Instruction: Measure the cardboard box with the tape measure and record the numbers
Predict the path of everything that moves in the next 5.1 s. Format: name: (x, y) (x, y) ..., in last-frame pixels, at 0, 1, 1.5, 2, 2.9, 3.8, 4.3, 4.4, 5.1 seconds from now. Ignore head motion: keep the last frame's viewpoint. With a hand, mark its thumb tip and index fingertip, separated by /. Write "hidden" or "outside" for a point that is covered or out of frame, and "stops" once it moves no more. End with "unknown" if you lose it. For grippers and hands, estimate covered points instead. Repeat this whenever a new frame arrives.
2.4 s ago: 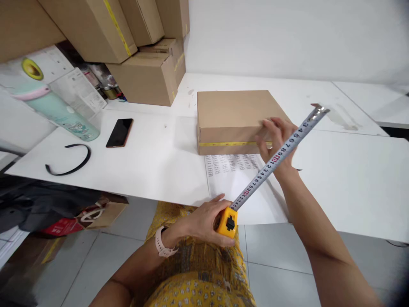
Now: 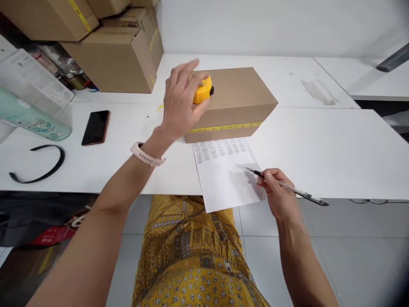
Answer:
black and clear pen: (288, 188) (237, 158) (236, 158) (237, 158) stops
left hand: (206, 106)/(207, 89) (201, 181)/(208, 167) stops
right hand: (264, 170)/(261, 175) (208, 157)/(215, 163) (208, 158)/(215, 163) (209, 158)/(216, 163) (210, 158)/(216, 163) stops

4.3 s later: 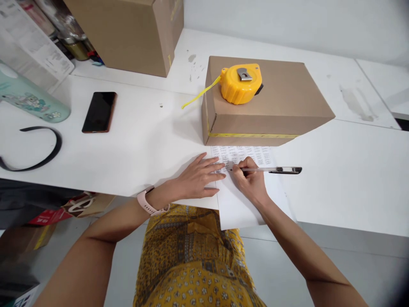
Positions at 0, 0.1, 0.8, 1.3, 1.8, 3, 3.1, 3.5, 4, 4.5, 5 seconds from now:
yellow tape measure: (241, 84) (241, 84) (241, 84) (241, 84) (241, 84) (241, 84) (241, 84) (241, 81) (283, 94) (237, 62) (172, 74)
black and clear pen: (267, 170) (266, 170) (267, 170) (269, 169) (269, 169) (305, 181) (304, 175) (294, 174) (357, 205) stops
right hand: (234, 166)/(241, 173) (234, 166)/(241, 173) (235, 166)/(241, 173) (235, 166)/(243, 173) (236, 166)/(243, 172) (282, 158)/(279, 159) (296, 163)/(290, 158) (307, 167)/(300, 153) (397, 136)/(340, 137) (389, 19)/(364, 57) (311, 82)/(311, 94)

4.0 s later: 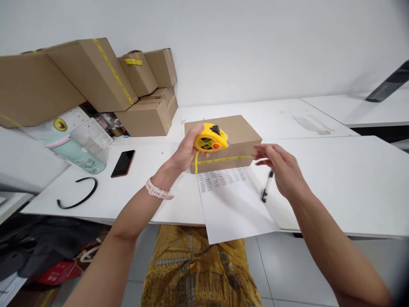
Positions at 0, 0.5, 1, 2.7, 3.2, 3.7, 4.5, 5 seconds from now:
yellow tape measure: (211, 138) (189, 129) (165, 137) (246, 176) (227, 184) (174, 165) (222, 221) (228, 223)
left hand: (205, 124)/(215, 133) (184, 115)/(189, 122) (166, 126)/(169, 134) (250, 157)/(249, 166) (232, 174)/(229, 171) (178, 159)/(177, 153) (233, 225)/(232, 203) (240, 230)/(235, 209)
right hand: (266, 147)/(255, 152) (234, 109)/(239, 119) (245, 126)/(250, 131) (216, 117)/(221, 122) (234, 98)/(232, 108) (246, 118)/(245, 117) (243, 118)/(236, 119) (237, 123)/(220, 118)

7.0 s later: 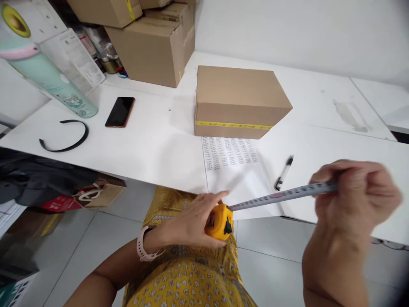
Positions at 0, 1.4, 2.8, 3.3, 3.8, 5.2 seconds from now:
yellow tape measure: (220, 223) (190, 157) stops
black and clear pen: (284, 172) (261, 167) (256, 162) (256, 161) (257, 160) (256, 157)
left hand: (224, 246)/(228, 196) (228, 189)/(228, 178) (227, 186)/(226, 178) stops
right hand: (339, 166)/(323, 172) (243, 153)/(232, 159) (228, 164)/(235, 170) (229, 163)/(236, 168) stops

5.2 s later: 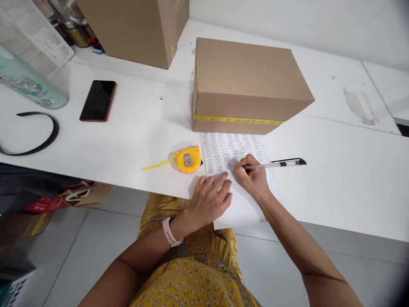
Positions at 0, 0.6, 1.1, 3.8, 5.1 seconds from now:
yellow tape measure: (188, 159) (188, 159) (188, 159) (227, 176) (168, 50)
black and clear pen: (270, 165) (270, 164) (272, 164) (319, 184) (319, 184)
left hand: (229, 191)/(229, 182) (230, 191)/(229, 182) (229, 191)/(229, 182) (230, 185)/(228, 162) (178, 18)/(177, 43)

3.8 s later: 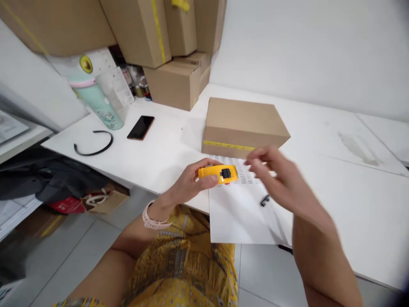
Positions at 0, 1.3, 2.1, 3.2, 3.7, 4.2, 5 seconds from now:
yellow tape measure: (219, 175) (193, 104) (211, 160) (258, 158) (207, 149) (196, 127) (233, 161)
cardboard box with yellow tape strip: (243, 127) (243, 127) (243, 127) (243, 127) (243, 127) (248, 127) (246, 108)
left hand: (219, 178)/(222, 169) (200, 92)/(198, 101) (220, 151)/(224, 160) (273, 144)/(262, 164) (219, 150)/(211, 143) (202, 119)/(202, 122) (244, 162)/(240, 157)

